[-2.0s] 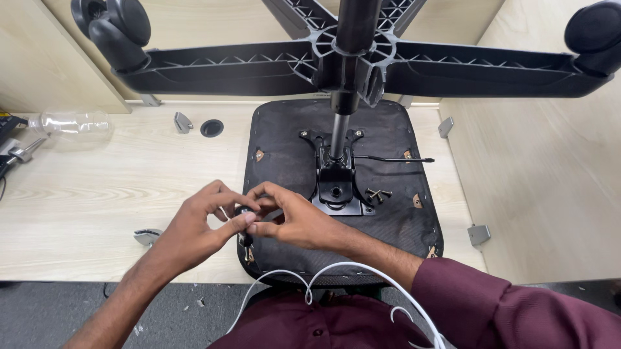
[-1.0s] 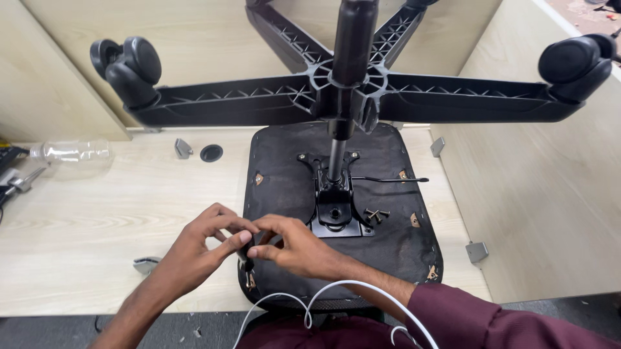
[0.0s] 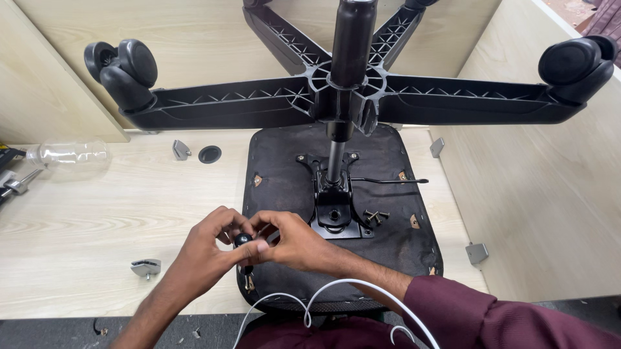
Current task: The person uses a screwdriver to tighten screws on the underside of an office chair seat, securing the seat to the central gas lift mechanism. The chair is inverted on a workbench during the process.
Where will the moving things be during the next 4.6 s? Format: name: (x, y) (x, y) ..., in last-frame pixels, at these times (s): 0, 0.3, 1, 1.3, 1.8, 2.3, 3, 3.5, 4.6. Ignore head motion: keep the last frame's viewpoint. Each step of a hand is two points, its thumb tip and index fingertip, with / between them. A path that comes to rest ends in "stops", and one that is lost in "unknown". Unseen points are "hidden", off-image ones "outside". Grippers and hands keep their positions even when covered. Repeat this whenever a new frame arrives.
left hand: (263, 246)/(250, 241) (252, 241)/(252, 232) (258, 248)/(248, 230) (246, 237)/(252, 229) (256, 253)/(244, 231) (248, 253)/(234, 235) (250, 255)/(231, 244) (245, 256)/(236, 239) (248, 250)/(251, 243)
right hand: (244, 261)/(249, 238) (247, 258)/(246, 230) (247, 257)/(250, 231) (252, 244)/(242, 228) (244, 251)/(244, 227) (235, 260)/(237, 233) (233, 266)/(232, 240) (240, 265)/(241, 233) (238, 274)/(242, 241)

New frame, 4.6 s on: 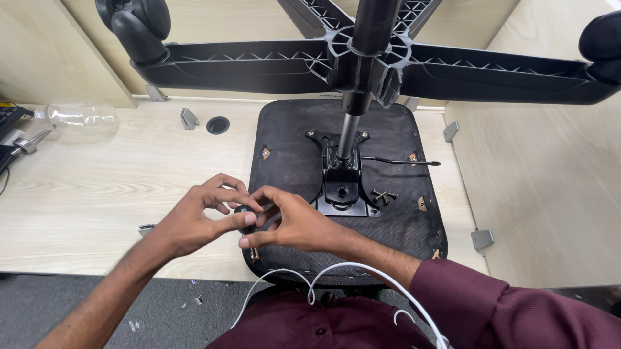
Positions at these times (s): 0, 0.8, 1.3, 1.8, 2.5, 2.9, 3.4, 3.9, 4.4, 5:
black-handled screwdriver: (247, 228) (254, 231) (251, 228) (253, 232) (262, 227) (259, 225) stops
left hand: (256, 220)/(259, 214) (258, 222)/(249, 212) (260, 225)/(250, 206) (262, 224)/(259, 217) (272, 227)/(270, 210) (258, 207)/(267, 204) (256, 215)/(259, 203) (255, 226)/(255, 202) (261, 226)/(254, 207) (266, 226)/(255, 206)
right hand: (245, 243)/(250, 212) (251, 242)/(257, 213) (252, 239)/(258, 201) (256, 242)/(256, 211) (261, 238)/(267, 208) (260, 226)/(262, 204) (254, 234)/(264, 206) (251, 232)/(261, 203) (250, 237)/(262, 206) (256, 236)/(261, 206)

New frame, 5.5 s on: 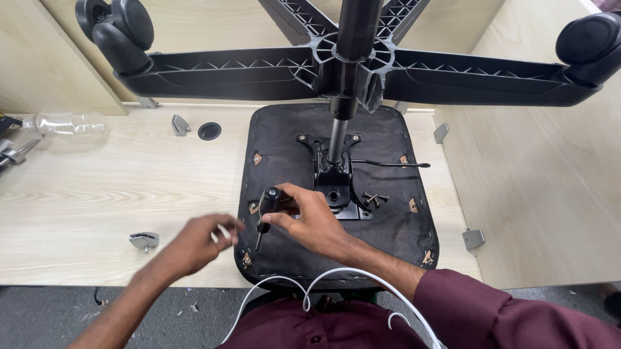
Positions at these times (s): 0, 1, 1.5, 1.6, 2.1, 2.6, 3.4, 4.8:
black-handled screwdriver: (266, 215) (305, 198) (349, 223) (354, 224) (409, 219) (428, 241) (436, 244) (260, 175)
brass-colored screw: (245, 261) (271, 231) (332, 230) (337, 230) hidden hidden hidden hidden
left hand: (240, 241)/(243, 231) (269, 235)/(264, 230) (329, 226)/(331, 228) (334, 227)/(336, 229) (285, 215)/(275, 205) (263, 229)/(244, 236) (258, 228)/(246, 220) (258, 228)/(242, 216)
right hand: (265, 219)/(267, 201) (297, 209)/(305, 192) (342, 232)/(346, 226) (345, 233)/(349, 227) (382, 201)/(391, 199) (397, 213)/(423, 213) (401, 219)/(429, 230) (257, 173)/(258, 160)

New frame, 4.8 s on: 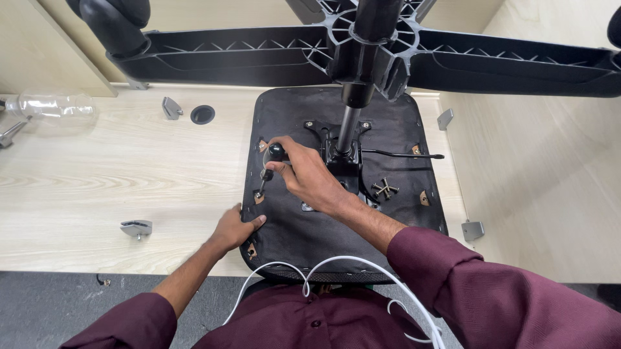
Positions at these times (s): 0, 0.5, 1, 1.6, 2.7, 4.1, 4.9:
black-handled screwdriver: (270, 168) (270, 165) (265, 168) (255, 166) (245, 166) stops
left hand: (264, 219)/(246, 206) (253, 193)/(259, 185) (243, 196)/(255, 187) (249, 141)/(254, 130) (245, 155)/(238, 143) (248, 163)/(235, 160) (258, 154)/(230, 155)
right hand: (268, 165)/(268, 151) (272, 159)/(272, 145) (265, 164)/(266, 148) (255, 165)/(253, 150) (238, 177)/(242, 149) (238, 174)/(244, 154) (251, 166)/(242, 144)

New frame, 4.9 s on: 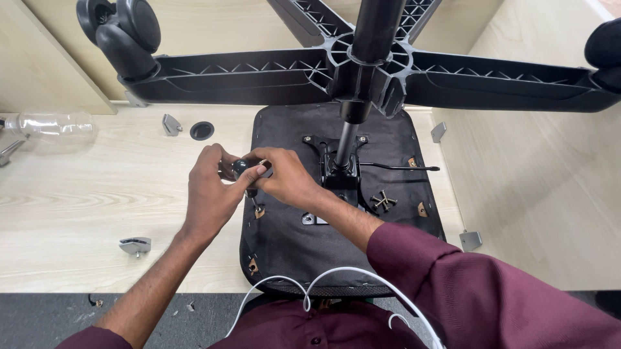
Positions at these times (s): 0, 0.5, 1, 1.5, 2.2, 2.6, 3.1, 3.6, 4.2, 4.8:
left hand: (262, 170)/(235, 171) (252, 173)/(249, 151) (266, 172)/(247, 167) (268, 175)/(246, 166) (253, 173)/(249, 163) (251, 174)/(248, 167) (255, 179)/(251, 172) (249, 177)/(250, 168) (250, 176)/(247, 166) (248, 174)/(239, 167)
right hand: (255, 181)/(246, 160) (248, 178)/(248, 165) (251, 188)/(253, 168) (253, 188)/(254, 164) (251, 181)/(255, 159) (249, 189)/(249, 168) (245, 190)/(252, 164) (247, 191)/(252, 169) (246, 185)/(251, 174) (245, 192)/(245, 161)

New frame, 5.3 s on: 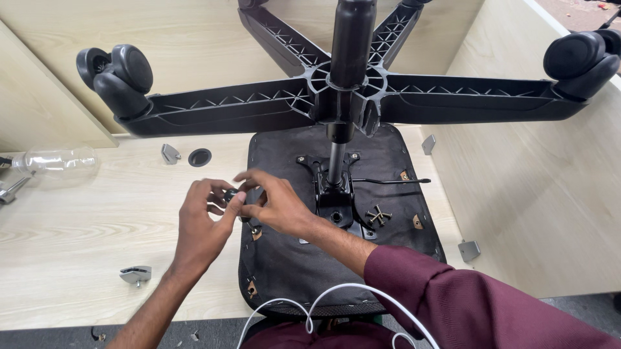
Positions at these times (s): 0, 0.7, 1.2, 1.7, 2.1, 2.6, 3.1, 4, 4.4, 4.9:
left hand: (242, 197)/(230, 191) (252, 199)/(231, 194) (254, 197)/(229, 196) (247, 191)/(236, 189) (245, 195)/(246, 186) (244, 196)/(241, 189) (248, 192)/(245, 187) (246, 193)/(239, 189) (249, 191)/(239, 180) (253, 195)/(238, 188)
right hand: (241, 209)/(240, 180) (237, 212)/(241, 189) (243, 214)/(241, 190) (242, 208)/(242, 182) (245, 207)/(250, 186) (244, 206)/(250, 189) (242, 215)/(252, 191) (242, 205)/(244, 182) (242, 209)/(238, 185) (234, 216)/(239, 191)

